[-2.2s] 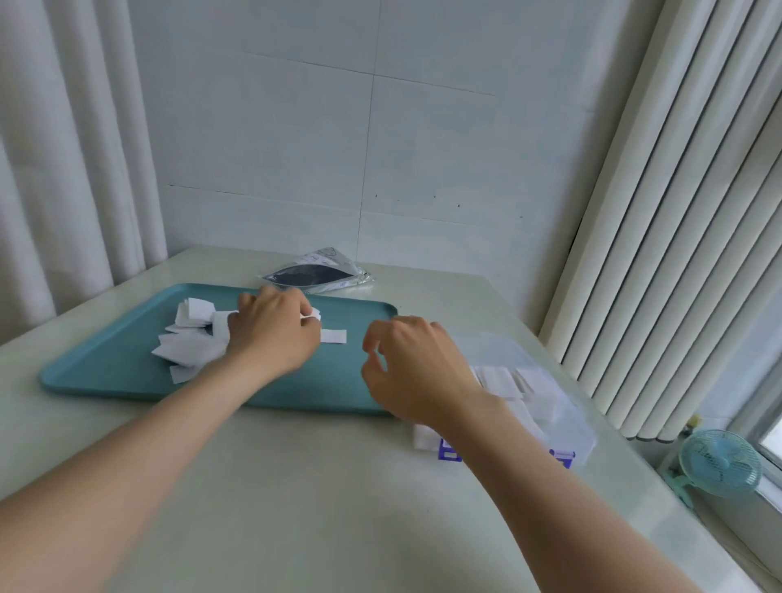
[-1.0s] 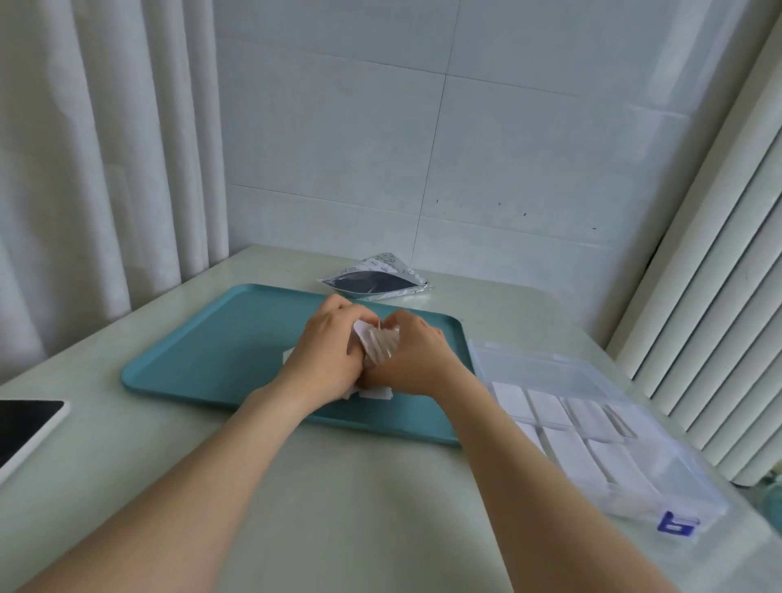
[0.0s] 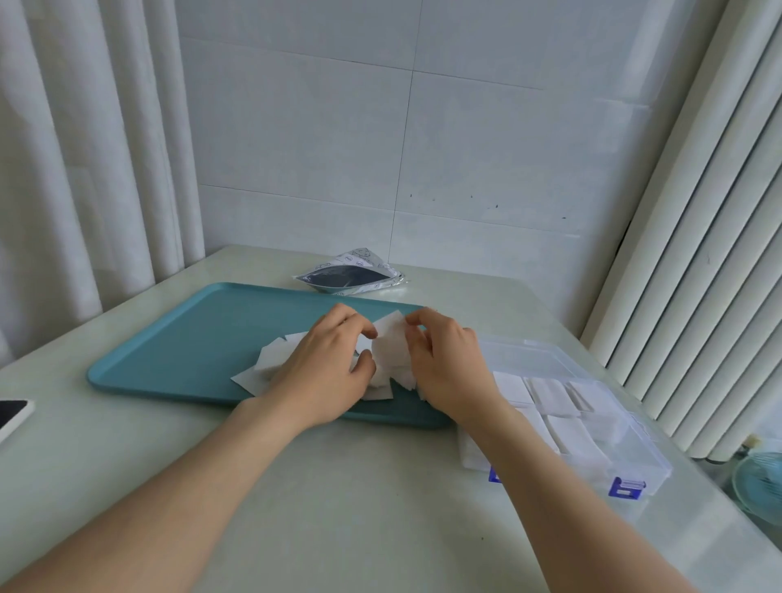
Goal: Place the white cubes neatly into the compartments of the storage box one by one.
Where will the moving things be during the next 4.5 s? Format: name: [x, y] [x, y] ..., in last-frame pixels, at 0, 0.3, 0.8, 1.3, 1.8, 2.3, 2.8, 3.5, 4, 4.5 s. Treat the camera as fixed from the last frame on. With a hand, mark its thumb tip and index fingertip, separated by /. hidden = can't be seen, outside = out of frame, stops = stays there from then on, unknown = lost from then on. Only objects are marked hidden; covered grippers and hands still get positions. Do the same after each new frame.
stack of white pads: [392, 346] [391, 348] [388, 330] [373, 330] [373, 323] [376, 331] [359, 326] [357, 341] [362, 348] [363, 344]
left hand: [367, 350]/[376, 334] [401, 373]/[383, 338] [408, 371]/[386, 296] [379, 355]/[367, 316] [388, 341]/[369, 319] [384, 347]/[365, 337] [361, 335]/[350, 343] [394, 334]/[405, 356] [396, 352]/[413, 358] [400, 345]/[402, 357]
right hand: [416, 326]/[404, 325] [419, 328]/[404, 336] [414, 318]/[393, 320] [399, 317]/[381, 313] [397, 321]/[394, 307] [403, 318]/[388, 310] [384, 338]/[387, 329] [384, 325]/[379, 316] [344, 385]/[348, 309] [368, 374]/[345, 318]

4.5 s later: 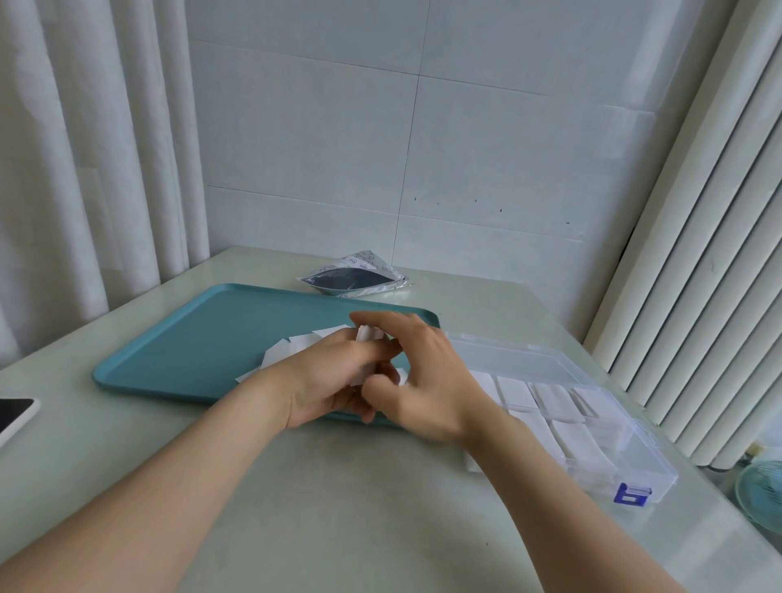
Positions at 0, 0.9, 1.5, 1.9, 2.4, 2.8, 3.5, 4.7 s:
stack of white pads: [369, 347] [359, 335] [352, 337] [370, 350] [345, 326] [358, 350] [364, 360] [368, 335]
white rectangular pad: hidden hidden [388, 332] [375, 351] hidden hidden hidden hidden
left hand: [405, 349]/[407, 360] [378, 324]/[367, 363] [344, 276]/[370, 337] [374, 282]/[422, 337] [375, 317]/[363, 349] [362, 293]/[368, 354] [379, 311]/[375, 342] [365, 307]/[397, 308]
right hand: [373, 377]/[351, 321] [386, 344]/[387, 340] [400, 326]/[400, 322] [379, 330]/[388, 329] [407, 379]/[396, 363] [399, 365]/[398, 364] [446, 356]/[404, 342] [421, 315]/[412, 321]

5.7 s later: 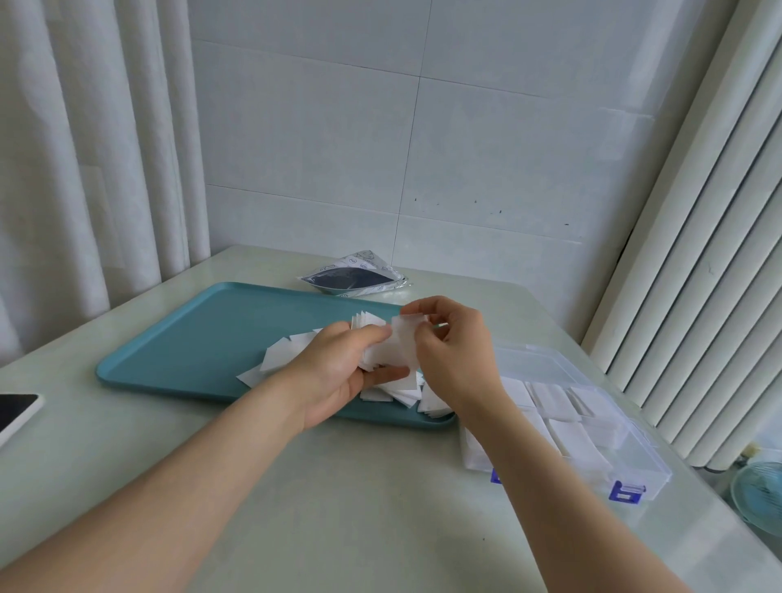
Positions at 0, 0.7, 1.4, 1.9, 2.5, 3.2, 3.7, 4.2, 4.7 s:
stack of white pads: [368, 333] [359, 326] [361, 324] [350, 318] [358, 335] [365, 348] [371, 343] [396, 348] [588, 388]
white rectangular pad: [401, 341] [403, 329] [399, 332] [392, 344] [391, 324] hidden hidden hidden hidden
left hand: [391, 330]/[403, 336] [389, 335]/[394, 324] [397, 332]/[405, 327] [379, 321]/[382, 322] [368, 321]/[408, 320] [387, 343]/[398, 345] [405, 351]/[406, 355] [418, 362]/[422, 318] [518, 400]/[553, 397]
right hand: [429, 327]/[403, 313] [425, 314]/[418, 314] [412, 324]/[408, 321] [404, 335]/[400, 333] [407, 323]/[404, 321] [350, 391]/[361, 305] [351, 388]/[361, 336] [408, 351]/[388, 337] [601, 366]/[572, 365]

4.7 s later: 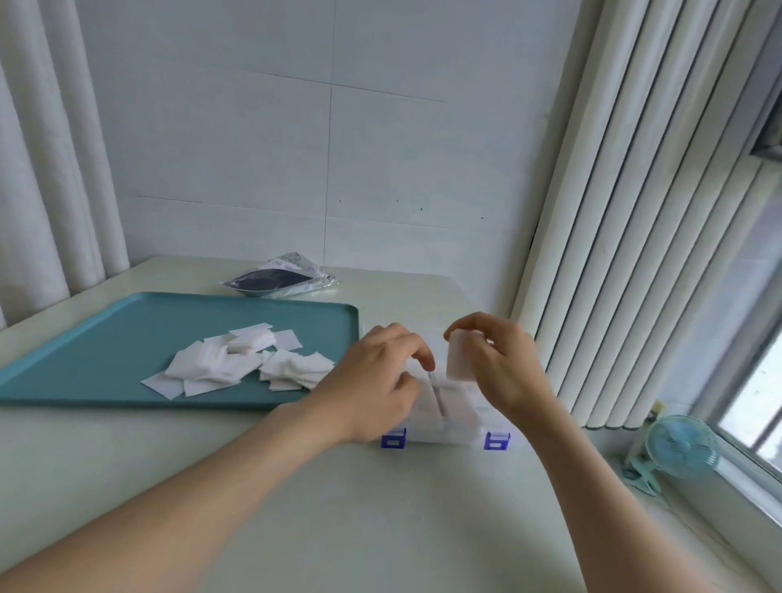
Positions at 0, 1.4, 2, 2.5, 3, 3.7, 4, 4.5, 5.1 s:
stack of white pads: [462, 356] [482, 390] hidden hidden hidden hidden hidden hidden hidden
stack of white pads: [342, 382] [342, 382] [347, 377] [350, 373] [346, 378] [362, 344] [364, 346] [372, 338] [360, 350]
small bunch of white pads: hidden hidden hidden hidden hidden hidden [315, 361] [328, 323] [351, 347]
left hand: [402, 373]/[432, 367] [439, 393]/[464, 407] [387, 340]/[391, 341] [349, 375]/[362, 341] [339, 369]/[338, 378] [316, 359]/[313, 347] [311, 358]/[313, 358] [312, 320]/[325, 310] [367, 322]/[385, 344]
right hand: [472, 336]/[447, 337] [516, 396]/[494, 390] [457, 367]/[438, 353] [404, 371]/[382, 359] [370, 350]/[357, 342] [375, 350]/[365, 337] [379, 352]/[366, 340] [384, 344]/[372, 335] [343, 362]/[350, 333]

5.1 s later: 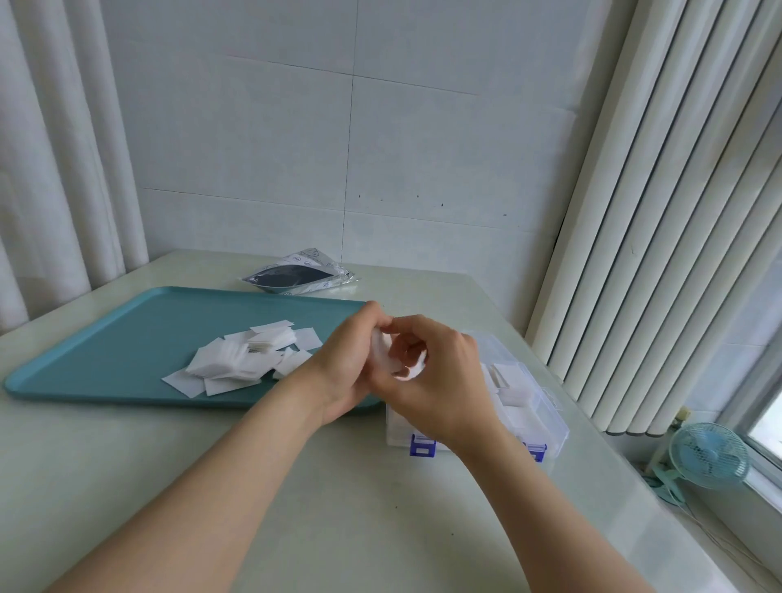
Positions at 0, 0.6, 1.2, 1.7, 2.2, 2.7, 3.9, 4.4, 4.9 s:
stack of white pads: [389, 352] [390, 346] [398, 344] [421, 334] [541, 378] [525, 406] hidden hidden hidden
small bunch of white pads: hidden hidden hidden hidden [329, 378] [329, 378] [329, 378] [329, 378] [313, 369]
left hand: [396, 323]/[416, 347] [421, 354]/[428, 351] [427, 343]/[430, 362] [423, 367]/[435, 342] [461, 401]/[488, 404] [483, 415]/[506, 420] [400, 351]/[419, 359] [300, 342]/[327, 328] [290, 361]/[286, 362]
right hand: [372, 365]/[379, 335] [374, 380]/[384, 302] [380, 380]/[391, 297] [445, 327]/[426, 314] [544, 352]/[521, 347] [533, 393]/[515, 393] [510, 377]/[492, 372] [364, 368]/[352, 365] [326, 376]/[330, 362]

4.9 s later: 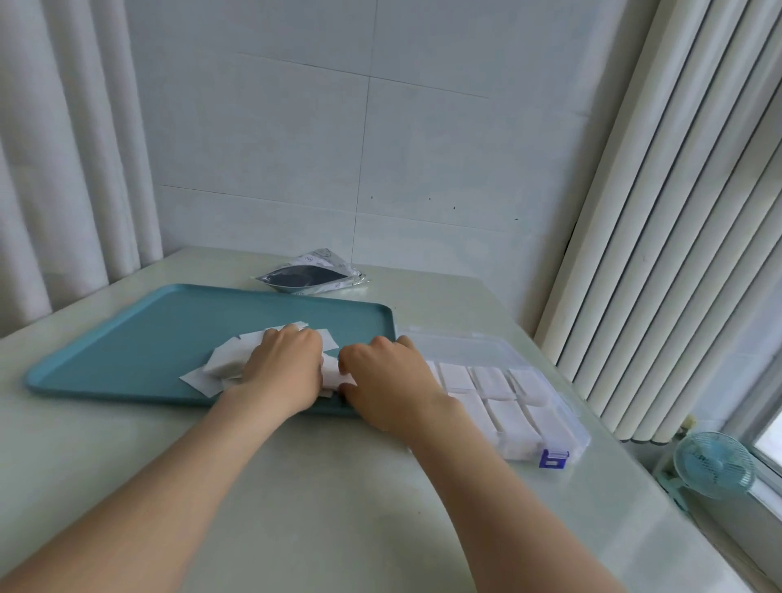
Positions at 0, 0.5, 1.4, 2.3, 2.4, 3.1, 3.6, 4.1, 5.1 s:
stack of white pads: hidden hidden [330, 325] [340, 346] [342, 341] [332, 344] [350, 352] [354, 340] [359, 343]
small bunch of white pads: [332, 372] [341, 375] [354, 365] [384, 321] [384, 318] [338, 349] hidden hidden hidden
left hand: [307, 362]/[303, 364] [318, 360]/[307, 367] [309, 323]/[317, 323] [364, 318]/[383, 328] [351, 295]/[385, 329] [359, 334]/[375, 343] [386, 359]/[397, 359] [395, 371]/[395, 354] [397, 368]/[410, 365]
right hand: [344, 379]/[348, 364] [345, 381]/[359, 374] [371, 371]/[379, 377] [384, 334]/[386, 324] [387, 325]/[384, 322] [333, 366]/[346, 348] [338, 387]/[345, 319] [347, 386]/[356, 318] [353, 385]/[354, 314]

